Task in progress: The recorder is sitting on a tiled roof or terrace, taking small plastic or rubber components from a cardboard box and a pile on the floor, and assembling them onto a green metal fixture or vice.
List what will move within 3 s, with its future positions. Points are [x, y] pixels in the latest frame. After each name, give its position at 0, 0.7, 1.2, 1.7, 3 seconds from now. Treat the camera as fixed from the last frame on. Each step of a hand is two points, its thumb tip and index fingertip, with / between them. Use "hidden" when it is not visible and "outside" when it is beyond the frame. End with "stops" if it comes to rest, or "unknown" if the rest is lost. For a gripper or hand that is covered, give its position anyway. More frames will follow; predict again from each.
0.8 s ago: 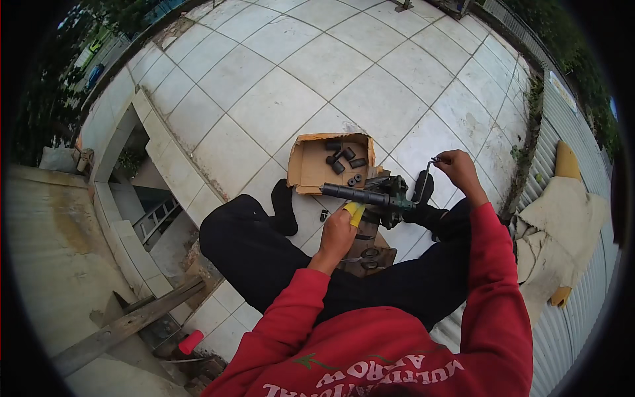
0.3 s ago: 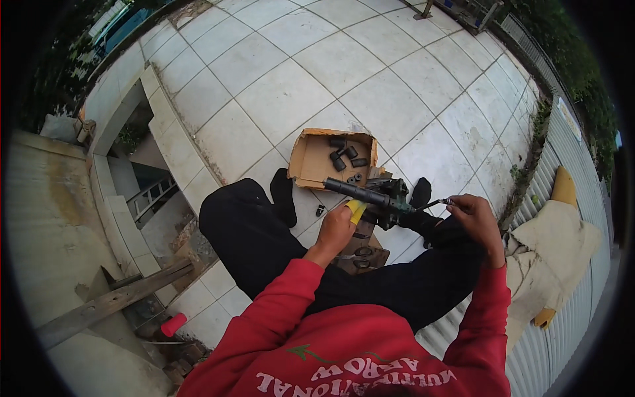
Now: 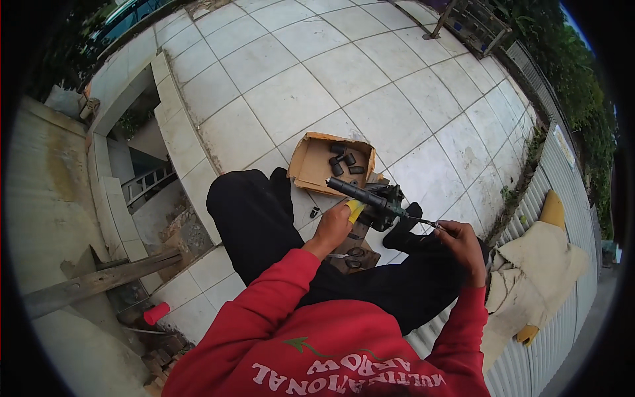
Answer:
metal crank handle: [422, 220] [412, 230] [402, 240] [390, 232] [418, 195]
right hand: [437, 233]/[436, 228] [424, 246]/[421, 244] [404, 269]/[403, 267] [386, 250]/[386, 249] [433, 184]/[436, 180]

